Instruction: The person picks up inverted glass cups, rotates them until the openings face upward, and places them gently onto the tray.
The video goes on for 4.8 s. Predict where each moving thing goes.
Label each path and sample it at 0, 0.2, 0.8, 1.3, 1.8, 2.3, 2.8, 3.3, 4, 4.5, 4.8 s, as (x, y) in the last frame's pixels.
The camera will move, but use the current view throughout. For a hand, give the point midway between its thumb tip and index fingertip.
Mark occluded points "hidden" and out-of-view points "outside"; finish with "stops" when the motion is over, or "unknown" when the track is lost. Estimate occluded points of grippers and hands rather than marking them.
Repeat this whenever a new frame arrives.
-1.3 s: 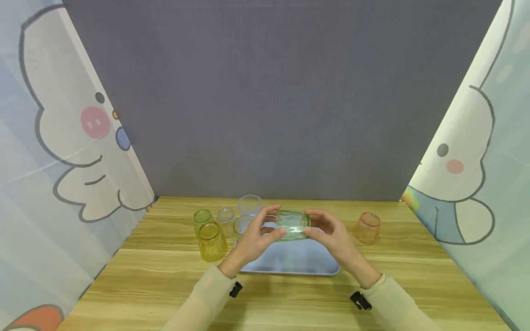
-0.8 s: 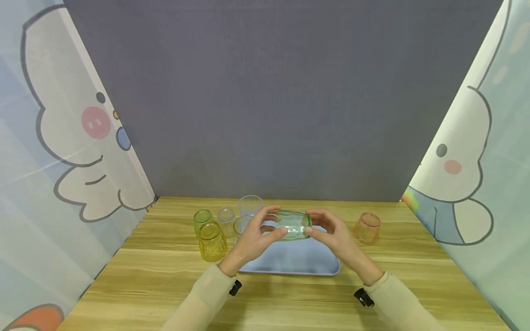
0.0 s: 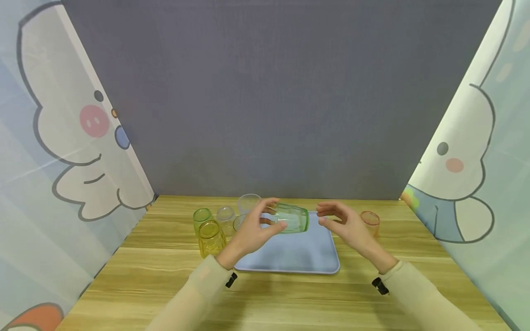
pale green glass cup: (291, 218) (289, 218) (285, 212) (282, 212) (282, 213) (280, 216) (279, 218) (280, 214) (280, 209) stops
right hand: (320, 215) (325, 213) (342, 208) (348, 207) (355, 209) (363, 216) (365, 219) (365, 224) stops

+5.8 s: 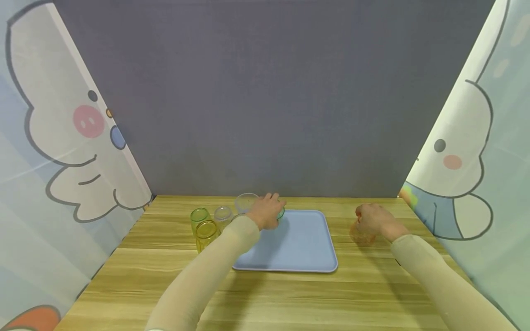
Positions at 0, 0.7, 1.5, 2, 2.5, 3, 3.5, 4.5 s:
pink glass cup: (361, 231) (362, 231) (362, 231) (362, 231) (356, 227) (349, 222) (342, 217) (322, 210)
left hand: (281, 215) (278, 212) (278, 212) (276, 207) (274, 204) (274, 205) (275, 206) (275, 201)
right hand: (364, 226) (363, 227) (362, 226) (361, 226) (355, 221) (350, 216) (346, 212) (332, 206)

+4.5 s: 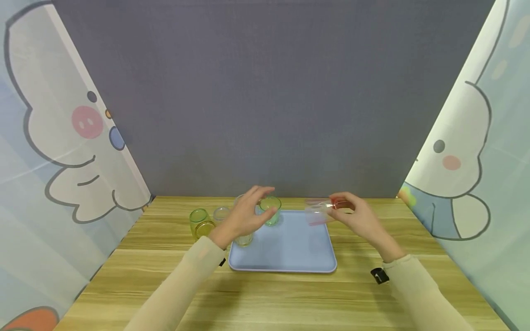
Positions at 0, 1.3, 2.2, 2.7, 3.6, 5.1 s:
pink glass cup: (321, 211) (302, 210) (295, 219) (292, 219) (287, 215) (278, 219)
left hand: (274, 202) (285, 209) (285, 215) (281, 216) (275, 212) (279, 220)
right hand: (331, 206) (316, 210) (309, 216) (305, 217) (308, 218) (309, 262)

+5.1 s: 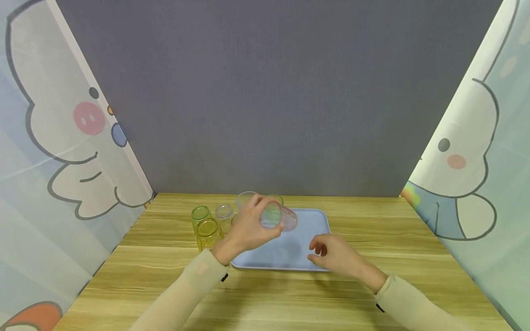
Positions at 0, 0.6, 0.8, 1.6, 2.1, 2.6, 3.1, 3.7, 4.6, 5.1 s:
pink glass cup: (280, 217) (277, 221) (275, 222) (276, 225) (276, 226) (275, 225) (274, 224) (273, 225) stops
left hand: (281, 218) (282, 224) (283, 225) (283, 229) (281, 230) (280, 230) (278, 228) (277, 227) (275, 228) (271, 227)
right hand: (310, 260) (314, 274) stops

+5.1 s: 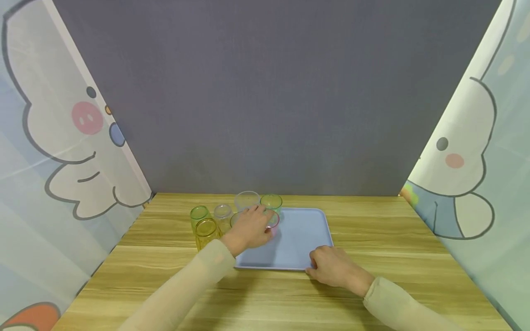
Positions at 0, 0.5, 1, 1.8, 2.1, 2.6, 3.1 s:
left hand: (270, 227) (259, 227) (246, 226) (224, 225) (217, 227) (215, 229) (214, 231)

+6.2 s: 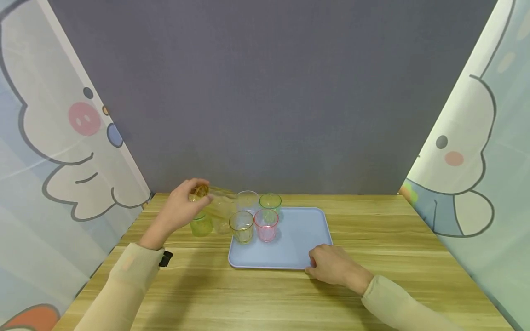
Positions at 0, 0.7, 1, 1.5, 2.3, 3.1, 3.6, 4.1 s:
tall yellow glass cup: (215, 202) (218, 199) (222, 202) (229, 204) (238, 207) (245, 214) (251, 215) (258, 221)
left hand: (207, 191) (204, 187) (206, 192) (211, 195) (219, 198) (228, 203) (236, 207) (242, 212)
right hand: (313, 277) (313, 278) (313, 278) (310, 271) (297, 243) (294, 229) (293, 224) (291, 222)

